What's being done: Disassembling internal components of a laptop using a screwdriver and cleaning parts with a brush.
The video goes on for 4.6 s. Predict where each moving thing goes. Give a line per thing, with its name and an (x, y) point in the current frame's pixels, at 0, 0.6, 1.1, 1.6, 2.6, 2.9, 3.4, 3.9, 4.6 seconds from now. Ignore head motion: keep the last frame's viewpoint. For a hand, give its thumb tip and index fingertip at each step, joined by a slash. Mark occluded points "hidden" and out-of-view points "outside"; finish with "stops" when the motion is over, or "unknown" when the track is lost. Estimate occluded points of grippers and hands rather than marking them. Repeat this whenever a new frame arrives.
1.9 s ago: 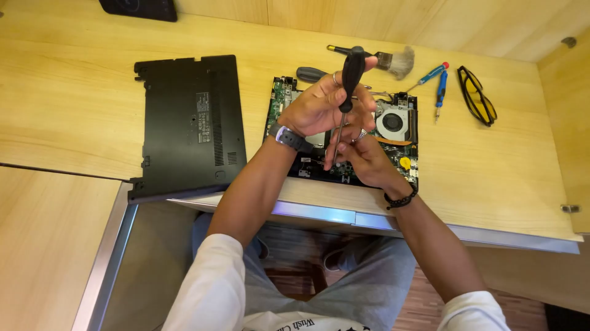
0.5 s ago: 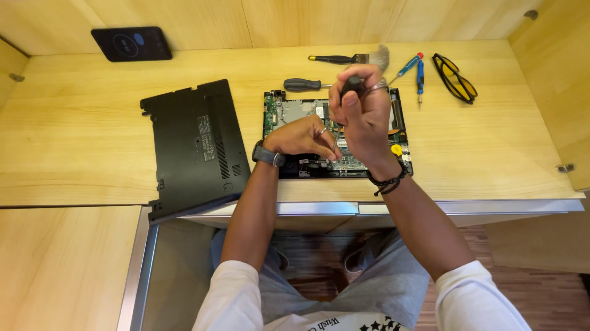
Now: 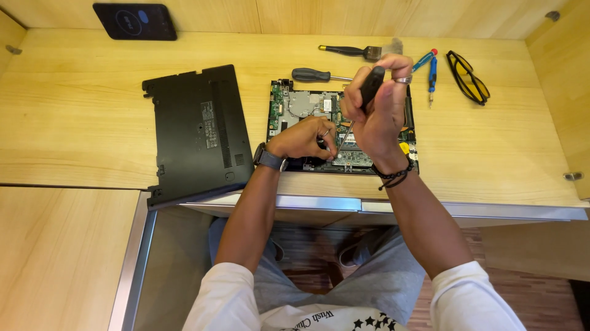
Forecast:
long black-handled screwdriver: (362, 108) (345, 107) (353, 107) (352, 107) (351, 107) (350, 105) (353, 98) (349, 99) (355, 97)
right hand: (390, 83)/(377, 75) (366, 84)/(347, 83) (377, 85)/(354, 80) (373, 86)/(349, 81) (377, 95)/(351, 80) (368, 90)/(345, 94) (350, 102)/(352, 90) (355, 95)/(348, 94) (349, 95)/(351, 90)

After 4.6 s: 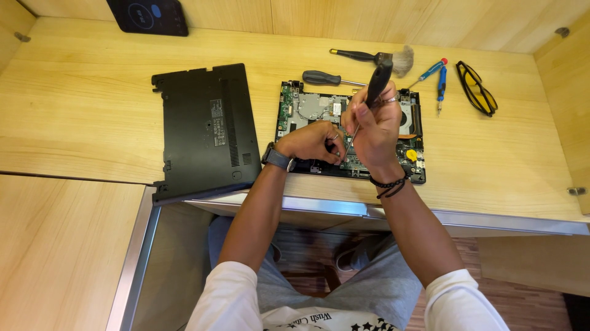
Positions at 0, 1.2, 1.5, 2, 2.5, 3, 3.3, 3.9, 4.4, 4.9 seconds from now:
long black-handled screwdriver: (370, 101) (460, 90) (507, 90) (509, 107) (448, 93) (417, 85) (410, 95) (409, 104) (428, 119) (424, 136)
left hand: (338, 166)/(344, 162) (373, 152)/(370, 151) (326, 115)/(326, 115) (272, 120)/(271, 118) (335, 115)/(340, 99) (359, 114)/(354, 109) (358, 118)/(354, 115) (358, 120)/(356, 115) (380, 90)/(394, 72) (387, 176)/(392, 167)
right hand: (364, 99)/(365, 94) (484, 80)/(469, 73) (535, 81)/(522, 71) (527, 100)/(524, 92) (466, 82)/(453, 73) (426, 76)/(413, 71) (418, 84)/(403, 83) (417, 93)/(400, 97) (441, 114)/(424, 129) (444, 130)/(420, 128)

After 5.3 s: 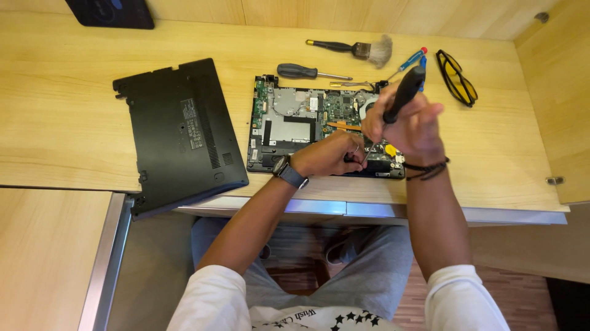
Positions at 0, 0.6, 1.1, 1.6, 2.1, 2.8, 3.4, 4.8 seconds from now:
long black-handled screwdriver: (390, 116) (418, 122) (400, 132) (402, 134) (400, 134) (410, 131) (413, 124) (407, 127)
left hand: (362, 171)/(362, 168) (359, 171)/(363, 167) (358, 168)/(362, 165) (357, 164)/(359, 169) (358, 164)/(360, 169) (354, 153)/(362, 160) (300, 118)/(301, 101) (355, 172)/(358, 167)
right hand: (439, 108)/(382, 101) (448, 106)/(442, 93) (450, 101)/(422, 103) (438, 107)/(449, 102) (428, 107)/(446, 99) (470, 113)/(468, 85) (440, 98)/(458, 84) (410, 114)/(427, 92)

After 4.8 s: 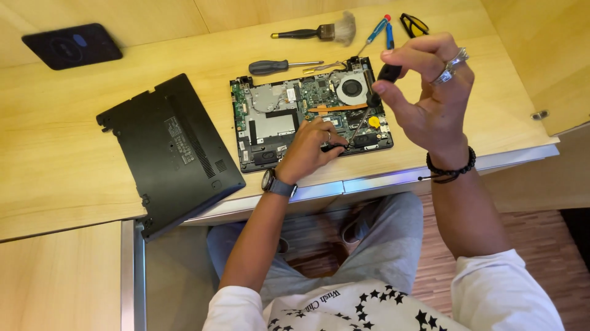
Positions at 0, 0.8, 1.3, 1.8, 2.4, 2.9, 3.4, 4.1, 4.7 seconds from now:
long black-handled screwdriver: (376, 96) (379, 111) (380, 113) (379, 114) (381, 107) (372, 106) (384, 102) (440, 90) (440, 93)
left hand: (345, 150)/(347, 144) (343, 149)/(346, 143) (342, 148)/(347, 142) (343, 149)/(344, 143) (350, 147)/(348, 145) (351, 145)/(349, 145) (355, 143)/(349, 135) (358, 142)/(348, 141) (350, 146)/(351, 143)
right hand: (376, 83)/(386, 59) (380, 101)/(387, 81) (395, 97)/(392, 84) (394, 101)/(397, 86) (406, 85)/(404, 72) (377, 92)/(397, 61) (416, 76)/(432, 48) (483, 59)/(517, 31) (480, 59)/(510, 36)

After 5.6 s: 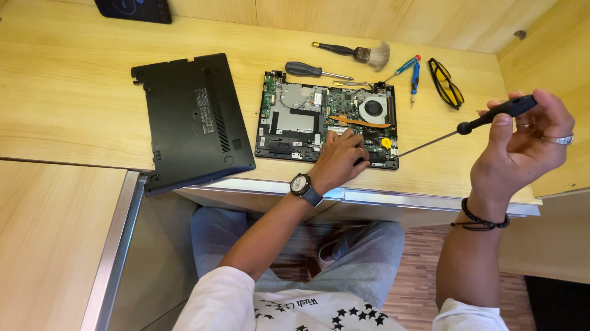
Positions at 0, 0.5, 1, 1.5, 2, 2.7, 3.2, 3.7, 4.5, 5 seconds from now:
long black-handled screwdriver: (466, 128) (472, 131) (475, 133) (426, 127) (404, 135) (408, 119) (291, 63) (265, 65) (251, 63) (246, 55)
black laptop bottom cover: (194, 120) (194, 120) (194, 120) (194, 120) (192, 119) (160, 88) stops
open laptop with exposed motherboard: (328, 120) (328, 120) (328, 120) (328, 120) (329, 120) (328, 121) (315, 114) stops
left hand: (369, 164)/(365, 160) (357, 158)/(360, 164) (321, 120)/(325, 122) (248, 116)/(256, 118) (260, 123)/(259, 120) (269, 119)/(264, 110) (265, 121)/(267, 108) (268, 124)/(258, 108) (248, 99)/(254, 88) (269, 110)/(272, 109)
right hand: (506, 109)/(537, 96) (515, 114)/(546, 103) (518, 116)/(548, 104) (415, 123)/(411, 111) (381, 144)/(399, 130) (385, 120)/(400, 106) (306, 47)/(311, 20) (275, 50)/(277, 26) (258, 49)/(249, 28) (236, 40)/(235, 15)

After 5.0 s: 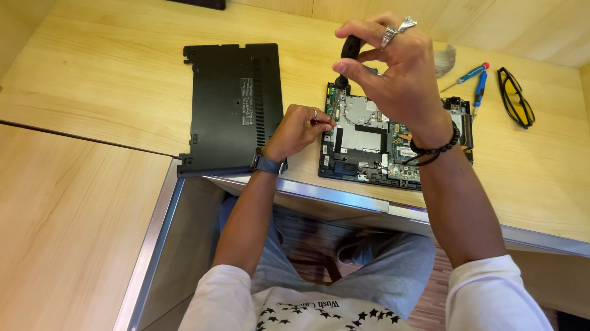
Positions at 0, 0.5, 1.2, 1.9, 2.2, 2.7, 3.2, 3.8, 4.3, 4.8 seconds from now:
long black-handled screwdriver: (343, 80) (346, 78) (353, 79) (350, 81) (355, 79) (371, 77) (345, 79) (350, 76) (355, 68) (346, 64)
left hand: (333, 126)/(336, 125) (336, 129)/(330, 131) (338, 131)/(333, 130) (340, 127)/(337, 129) (338, 130)/(337, 128) (327, 129)/(327, 130) stops
right hand: (333, 63)/(339, 35) (331, 57)/(358, 49) (346, 52)/(361, 48) (353, 63)/(367, 19) (365, 44)/(360, 27) (379, 50)/(382, 50) (358, 67)/(354, 52) (365, 45)/(353, 42) (376, 37)/(356, 40) (373, 32)/(337, 29)

